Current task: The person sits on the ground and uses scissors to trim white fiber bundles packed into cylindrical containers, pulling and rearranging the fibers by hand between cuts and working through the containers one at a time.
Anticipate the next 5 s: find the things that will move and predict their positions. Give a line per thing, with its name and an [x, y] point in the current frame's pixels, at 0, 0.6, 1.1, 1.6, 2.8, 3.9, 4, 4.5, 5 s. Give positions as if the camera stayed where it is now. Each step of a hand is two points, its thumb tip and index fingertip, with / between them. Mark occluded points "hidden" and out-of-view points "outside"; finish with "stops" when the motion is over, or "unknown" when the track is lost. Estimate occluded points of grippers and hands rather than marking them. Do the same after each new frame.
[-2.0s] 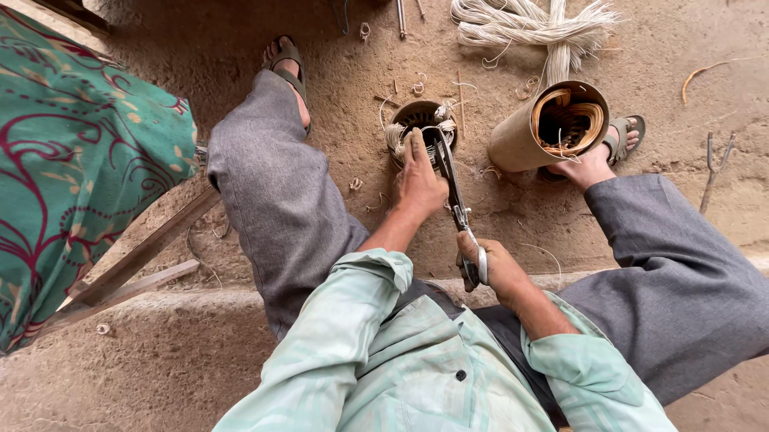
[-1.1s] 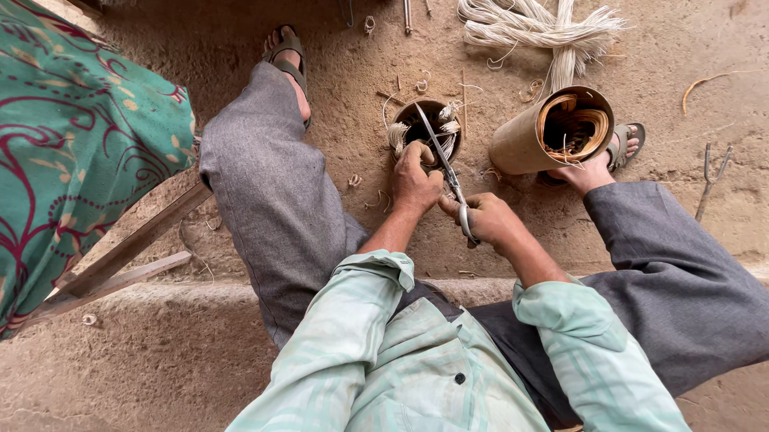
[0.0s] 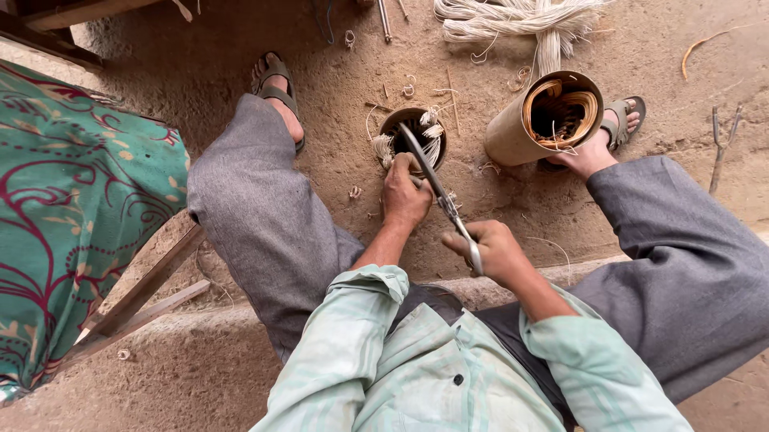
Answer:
large metal scissors: [446, 203] [571, 117] [568, 109] [568, 109] [566, 109] [563, 126] [601, 126] outside outside
metal cylinder with white fibers: [412, 140] [414, 139] [412, 141] [409, 141] [410, 143] [405, 100] stops
metal cylinder with orange fibers: [544, 120] [544, 120] [544, 120] [544, 120] [544, 120] [544, 120] [544, 120] [541, 122] [514, 111]
left hand: [426, 180]/[418, 168] [432, 173]/[413, 151] [413, 167]/[410, 157] [406, 172]/[408, 163] [418, 162]/[387, 156] [492, 154]/[502, 127] [519, 160]/[530, 131] [557, 157]/[565, 146] [500, 138]/[518, 133]
right hand: [444, 238]/[459, 252] [552, 156]/[585, 152] [461, 173]/[503, 133] [413, 164]/[440, 113] [539, 148]/[549, 139] [570, 143]/[561, 160] [628, 138]/[598, 157] outside/[757, 218] outside/[710, 193]

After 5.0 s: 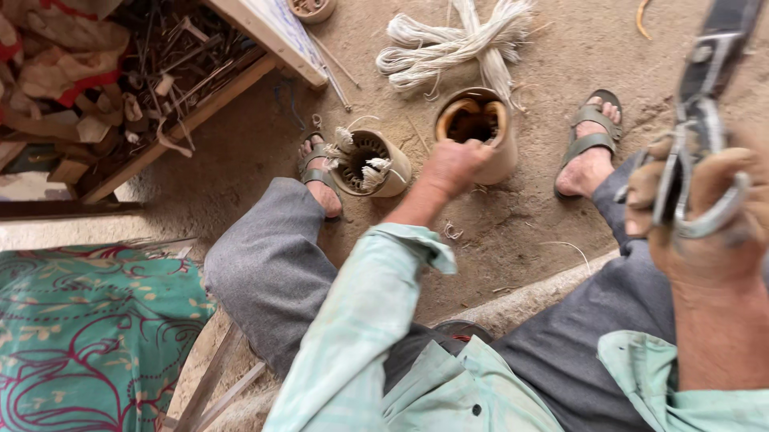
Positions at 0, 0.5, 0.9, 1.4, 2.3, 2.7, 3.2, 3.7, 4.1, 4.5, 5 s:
large metal scissors: [700, 82] [666, 93] [685, 97] [682, 107] [540, 208] [529, 246] [551, 251] [539, 236] [525, 239] [528, 244] [537, 239]
metal cylinder with orange fibers: [476, 134] [455, 137] [471, 131] [453, 151] [468, 146] [476, 143] [480, 141] [479, 146] [475, 143] [478, 141] [482, 140]
left hand: [470, 164]/[486, 153] [449, 165]/[442, 150] [475, 165]/[483, 153] [433, 175]/[437, 184] [445, 233]/[448, 230] [467, 136]/[460, 136] [491, 175]/[492, 171] [500, 184]/[484, 168] [492, 184]/[485, 176] [492, 175]/[488, 167] [477, 168]/[480, 169]
right hand: [738, 173]/[666, 175] [708, 139]/[638, 159] [737, 151]/[649, 170] [741, 177]/[642, 185] [565, 239]/[529, 253] [553, 264]/[537, 298] [584, 275]/[545, 296] [565, 261]/[528, 278] [547, 268]/[521, 281] [547, 272]/[523, 288] [543, 274]/[539, 287]

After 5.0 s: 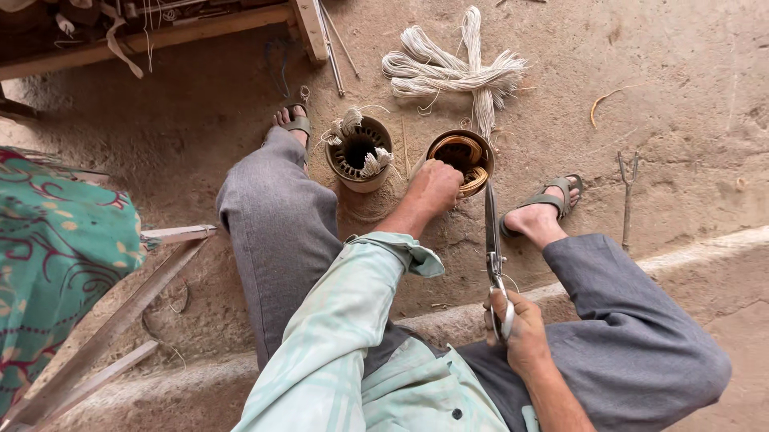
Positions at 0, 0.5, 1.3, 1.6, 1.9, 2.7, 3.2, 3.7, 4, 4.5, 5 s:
large metal scissors: [494, 264] [497, 259] [472, 231] [469, 209] [467, 210] [464, 229] [499, 223] [519, 250] [495, 270] [477, 226] [464, 234]
left hand: [452, 189]/[453, 190] [454, 176]/[458, 179] [455, 182]/[460, 178] [442, 187]/[452, 182] [443, 186]/[450, 181] [446, 188]/[452, 181] [433, 172]/[430, 173] [446, 184]/[448, 186] [452, 184]/[454, 187] [449, 182]/[452, 185] [449, 190]/[459, 182]
right hand: [497, 295]/[486, 307] [518, 271]/[494, 305] [452, 259]/[468, 264] [450, 231]/[466, 245] [447, 235]/[466, 249] [444, 255]/[463, 265] [480, 257]/[500, 262] [498, 286]/[498, 299] [500, 295]/[483, 313] [484, 244]/[485, 283] [442, 258]/[458, 264]

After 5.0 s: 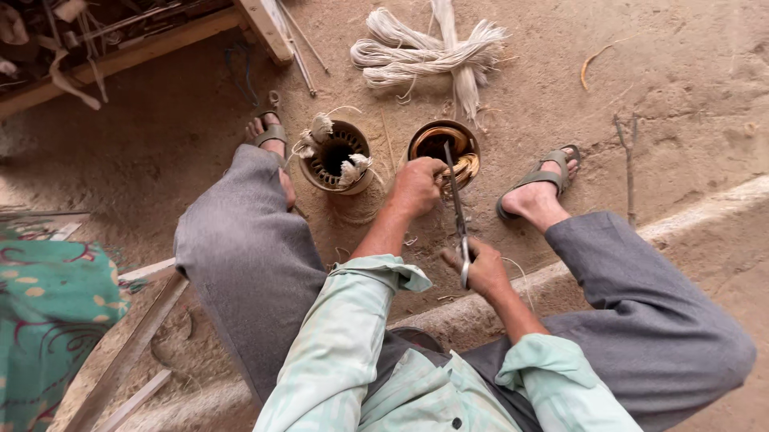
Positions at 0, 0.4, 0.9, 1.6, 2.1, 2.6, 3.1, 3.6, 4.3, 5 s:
large metal scissors: [460, 224] [452, 200] [450, 202] [493, 211] [519, 236] [493, 267] [493, 235] [471, 231] [461, 194] [458, 195]
left hand: [438, 181]/[447, 171] [421, 180]/[433, 175] [422, 181]/[431, 175] [424, 171]/[422, 171] [442, 181]/[447, 178] [445, 172]/[447, 168] [447, 175]/[447, 171] [437, 177]/[439, 174] [433, 178]/[445, 164] [429, 182]/[440, 172]
right hand: [441, 252]/[458, 255] [431, 226]/[453, 236] [435, 236]/[455, 248] [479, 238]/[496, 257] [504, 277]/[497, 285] [501, 293]/[488, 315] [502, 241]/[510, 285] [458, 260]/[473, 270] [444, 222]/[464, 237] [443, 224]/[464, 241]

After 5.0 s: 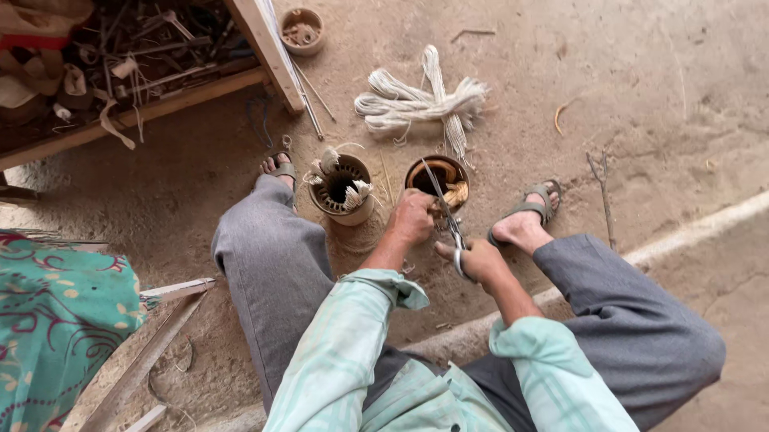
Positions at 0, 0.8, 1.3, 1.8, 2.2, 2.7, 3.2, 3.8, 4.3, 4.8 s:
large metal scissors: [452, 223] [448, 233] [465, 239] [485, 231] [475, 270] [468, 273] [481, 264] [467, 259] [458, 224] [469, 241]
left hand: [425, 212]/[435, 203] [428, 212]/[428, 205] [443, 217]/[431, 208] [426, 202]/[422, 198] [446, 220]/[438, 206] [452, 223]/[438, 207] [448, 220]/[436, 205] [442, 213]/[439, 201] [443, 221]/[437, 207] [440, 222]/[438, 210]
right hand: [439, 249]/[459, 267] [434, 267]/[453, 281] [462, 273]/[484, 270] [482, 255]/[494, 266] [472, 297]/[492, 309] [468, 294]/[468, 310] [489, 277]/[488, 315] [453, 290]/[472, 301] [440, 242]/[478, 264] [452, 266]/[488, 286]

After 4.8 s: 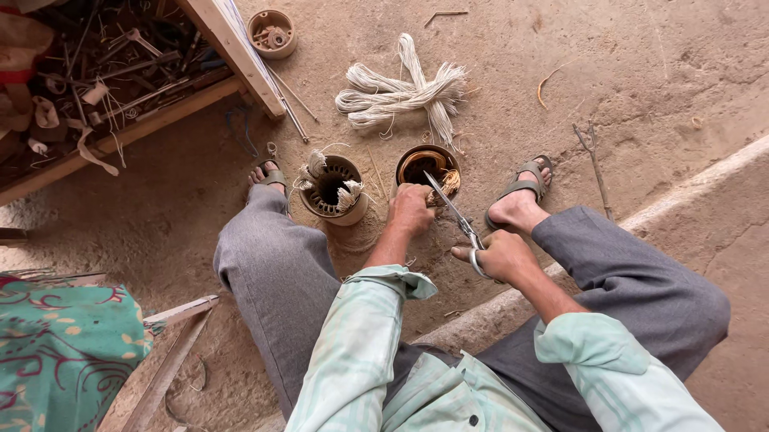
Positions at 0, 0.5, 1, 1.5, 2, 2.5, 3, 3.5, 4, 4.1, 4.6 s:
large metal scissors: [466, 227] [469, 234] [496, 240] [478, 240] [453, 229] [447, 235] [447, 228] [447, 232] stops
metal cylinder with orange fibers: [427, 178] [426, 177] [417, 178] [415, 181] [414, 182] [403, 187] [422, 183] stops
left hand: [435, 212]/[432, 200] [440, 213]/[428, 204] [428, 195]/[416, 201] [431, 201]/[423, 152] [450, 176]/[424, 155] [434, 182]/[422, 179] [434, 179]/[414, 174] [426, 201]/[384, 147] [412, 191]/[383, 162] [402, 186]/[382, 163] [428, 196]/[399, 149]
right hand: [453, 254]/[490, 270] [460, 265]/[488, 280] [483, 278]/[498, 289] [466, 272]/[481, 281] [440, 258]/[452, 266] [431, 263]/[445, 269] [435, 259]/[444, 264] [435, 265]/[448, 268] [440, 265]/[454, 269] stops

